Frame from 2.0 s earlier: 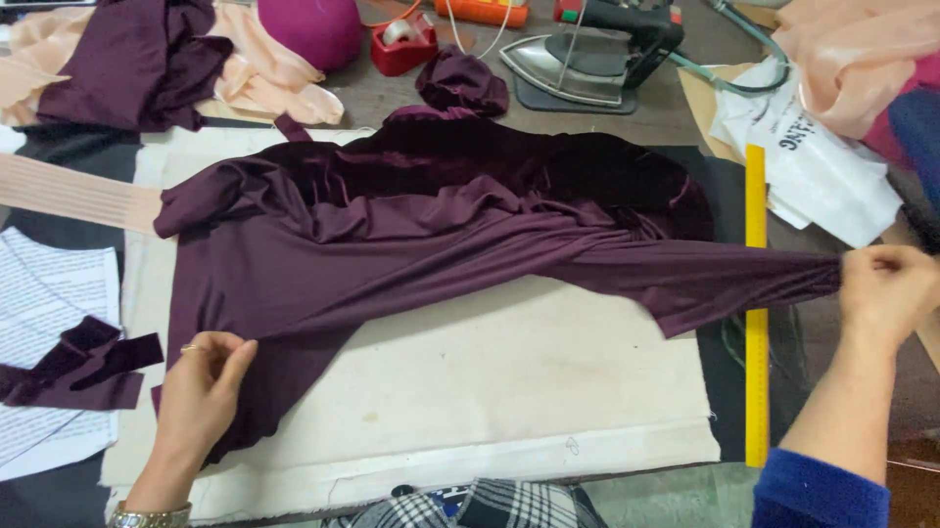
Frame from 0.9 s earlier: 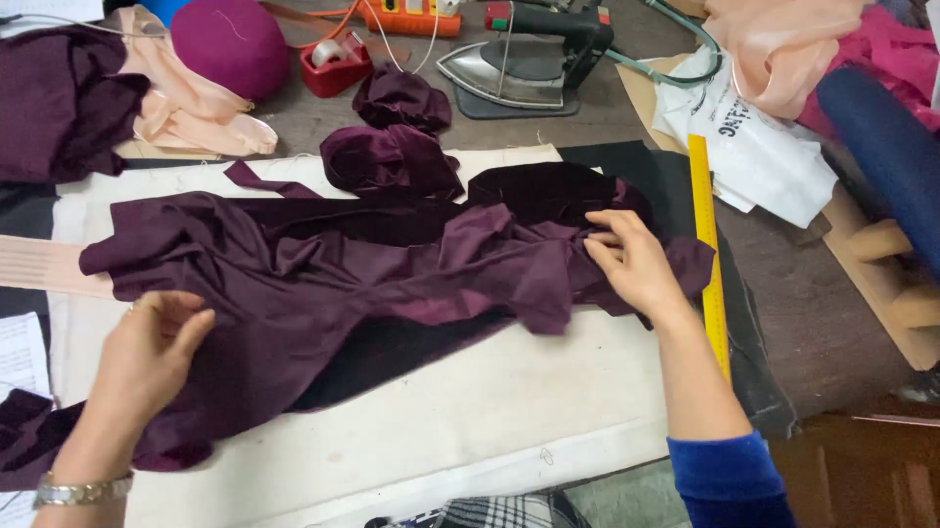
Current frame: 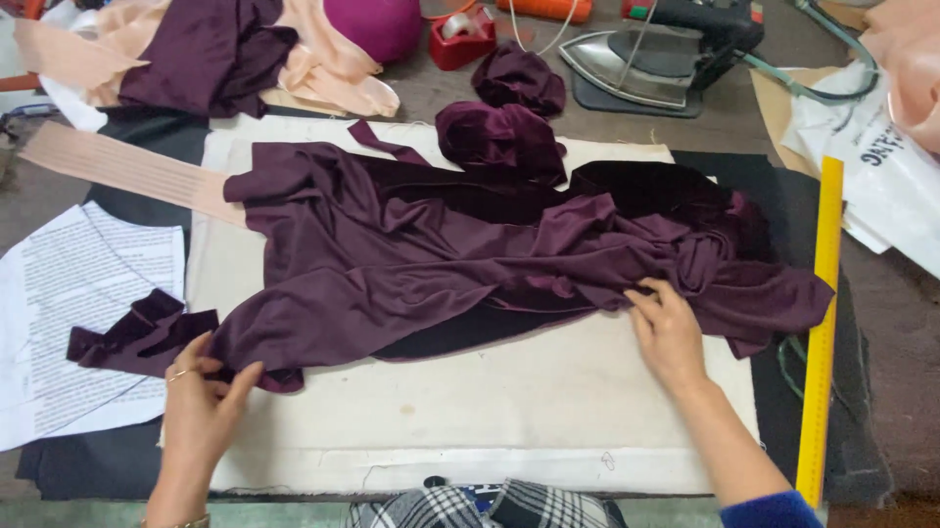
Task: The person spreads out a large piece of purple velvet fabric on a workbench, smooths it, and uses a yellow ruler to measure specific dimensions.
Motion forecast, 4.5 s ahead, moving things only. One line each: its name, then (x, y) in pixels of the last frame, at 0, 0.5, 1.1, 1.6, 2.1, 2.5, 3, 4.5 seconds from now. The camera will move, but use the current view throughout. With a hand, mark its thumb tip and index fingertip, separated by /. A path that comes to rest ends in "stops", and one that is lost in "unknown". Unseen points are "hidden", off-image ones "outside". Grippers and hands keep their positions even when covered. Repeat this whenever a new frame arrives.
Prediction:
large purple velvet fabric: (492, 271) (473, 238) (473, 233) (461, 263) (467, 262) (512, 253) (493, 235) (502, 231)
left hand: (259, 370)/(207, 336) (197, 225)/(192, 231) (199, 340)/(194, 327) (190, 371)/(193, 366) (290, 372)/(285, 356) (345, 369)/(344, 366) (393, 355)/(414, 344) (538, 277)/(533, 279)
right hand: (635, 308)/(628, 291) (746, 183)/(736, 171) (768, 332)/(755, 310) (736, 348)/(723, 340) (684, 318)/(705, 331) (702, 314)/(716, 335) (502, 400)/(505, 390) (566, 312)/(584, 270)

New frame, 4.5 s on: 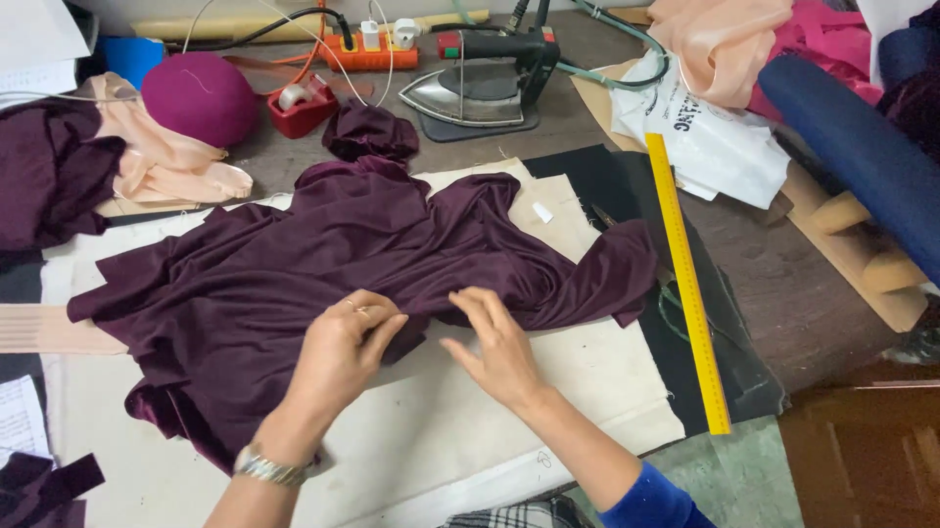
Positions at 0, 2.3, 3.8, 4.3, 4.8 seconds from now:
large purple velvet fabric: (360, 286) (126, 352) (132, 375) outside (353, 264)
left hand: (405, 319)/(404, 322) (31, 339)/(44, 309) (35, 242)/(64, 177) unknown
right hand: (446, 342)/(450, 299) (639, 214)/(636, 216) (308, 283)/(305, 245) (253, 411)/(228, 368) (677, 159)/(653, 112)

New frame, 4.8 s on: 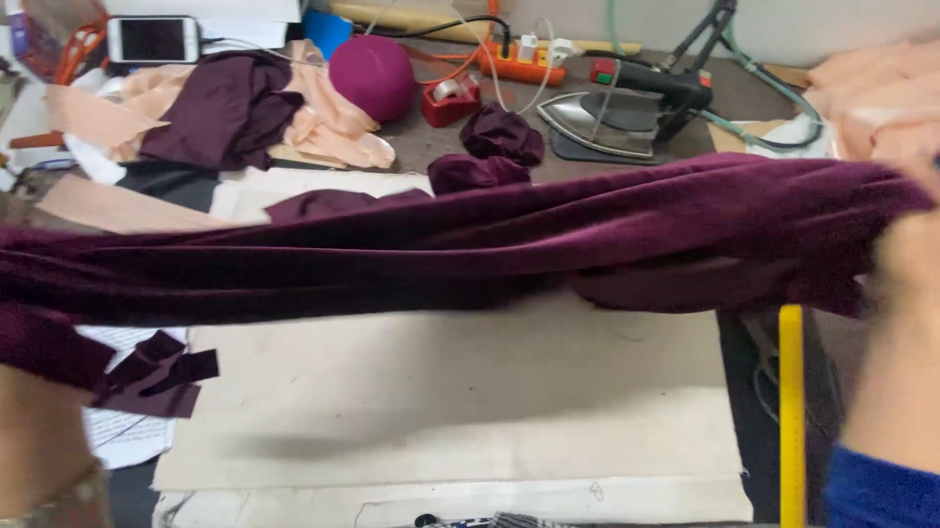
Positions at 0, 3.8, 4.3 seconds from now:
large purple velvet fabric: (470, 249) (527, 241) (509, 278)
right hand: (839, 229)/(825, 176) (924, 297)/(919, 267) (721, 402)/(719, 380)

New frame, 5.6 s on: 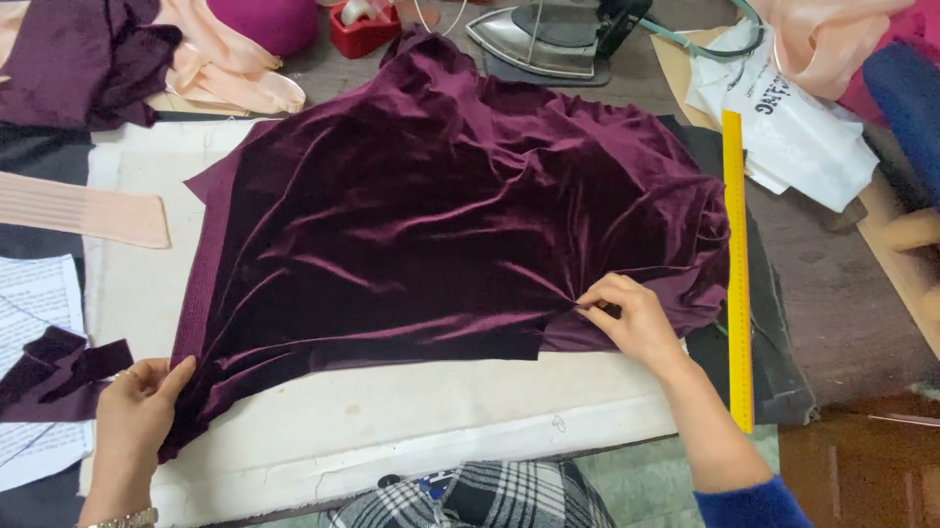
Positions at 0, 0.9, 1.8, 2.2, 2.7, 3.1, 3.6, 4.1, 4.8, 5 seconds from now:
large purple velvet fabric: (448, 235) (439, 262) (424, 214) (423, 221) (425, 225) (420, 228) (426, 231) (419, 232) stops
left hand: (191, 362)/(185, 377) (184, 312)/(176, 318) (163, 242)/(138, 247) (187, 352)/(159, 360) (178, 359)/(159, 375) (151, 380)/(142, 391) (209, 324)/(198, 311) (253, 295)/(252, 276) (224, 266)/(212, 266) (189, 255)/(184, 258)
right hand: (577, 312)/(578, 310) (619, 287)/(616, 279) (602, 158)/(605, 142) (596, 281)/(599, 259) (684, 332)/(658, 320) (604, 273)/(615, 270) (601, 289)/(594, 280) (672, 375)/(676, 380) (612, 237)/(615, 229) (644, 189)/(641, 184)

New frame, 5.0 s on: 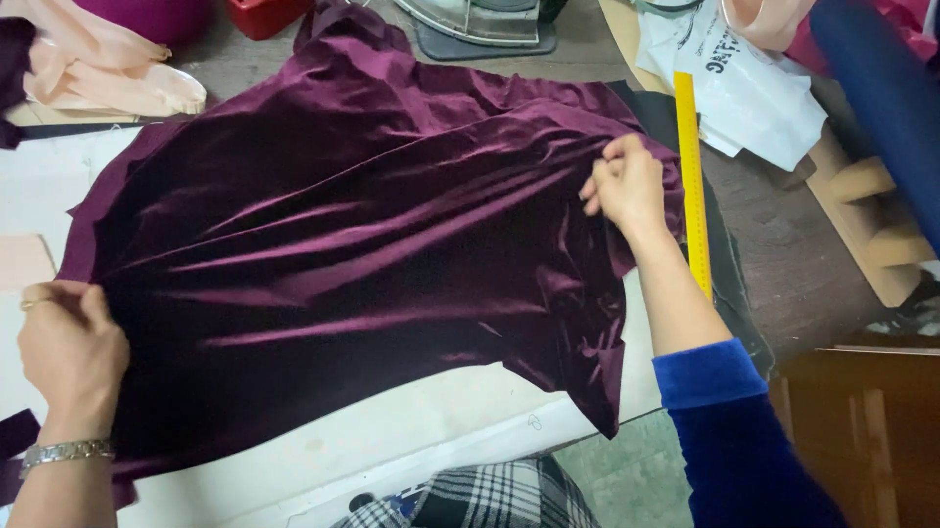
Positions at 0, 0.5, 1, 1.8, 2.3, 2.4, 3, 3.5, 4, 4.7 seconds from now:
large purple velvet fabric: (360, 242) (356, 238) (368, 240) (365, 236) (365, 240) (362, 241) (373, 239) (381, 244) (379, 242) (370, 250)
left hand: (90, 292)/(84, 297) (230, 335)/(222, 316) (327, 363)/(330, 346) (183, 268)/(177, 260) (117, 446)/(68, 440) (123, 464)/(63, 465) (89, 466)/(72, 475) (49, 499)/(55, 474) (151, 451)/(131, 456) (81, 428)/(69, 436)
right hand: (599, 169)/(595, 163) (628, 225)/(631, 218) (674, 302)/(692, 301) (550, 210)/(555, 190) (580, 357)/(576, 338) (582, 358)/(572, 344) (531, 359)/(524, 345) (500, 342)/(491, 346) (486, 350)/(478, 345) (581, 293)/(570, 290)

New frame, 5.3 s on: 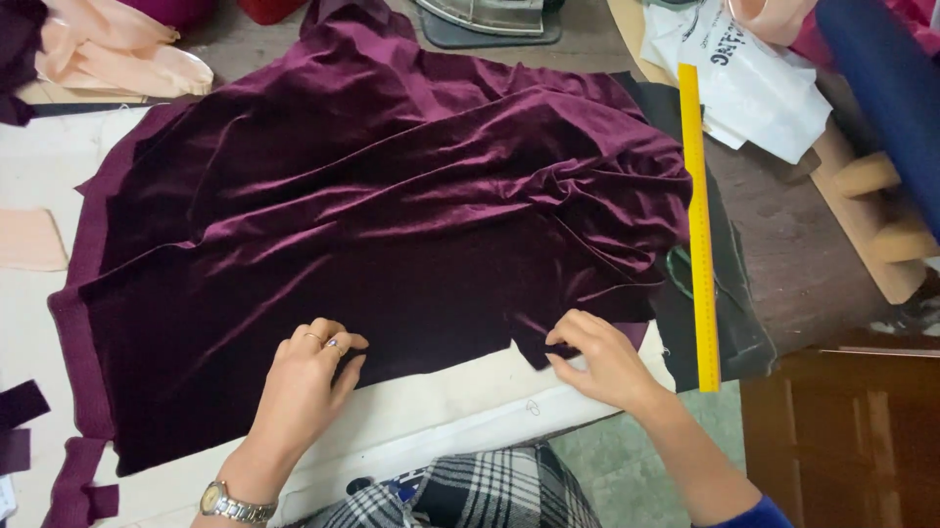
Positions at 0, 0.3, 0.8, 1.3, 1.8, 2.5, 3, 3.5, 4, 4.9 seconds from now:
large purple velvet fabric: (374, 235) (372, 238) (373, 238) (372, 229) (376, 220) (381, 229) (386, 233) (389, 223) (380, 226) (387, 229)
left hand: (359, 362)/(363, 348) (348, 364)/(351, 347) (413, 365)/(420, 356) (438, 357)/(455, 345) (470, 347)/(487, 336) (477, 358)/(481, 349) (418, 351)/(410, 299) (99, 320)/(61, 319) (171, 310)/(146, 288) (300, 397)/(315, 383)
right hand: (554, 351)/(554, 343) (570, 327)/(567, 323) (543, 347)/(546, 357) (544, 307)/(535, 300) (535, 320)/(529, 304) (531, 362)/(528, 358) (519, 307)/(515, 264) (459, 291)/(451, 248) (445, 295)/(434, 252) (452, 356)/(436, 355)

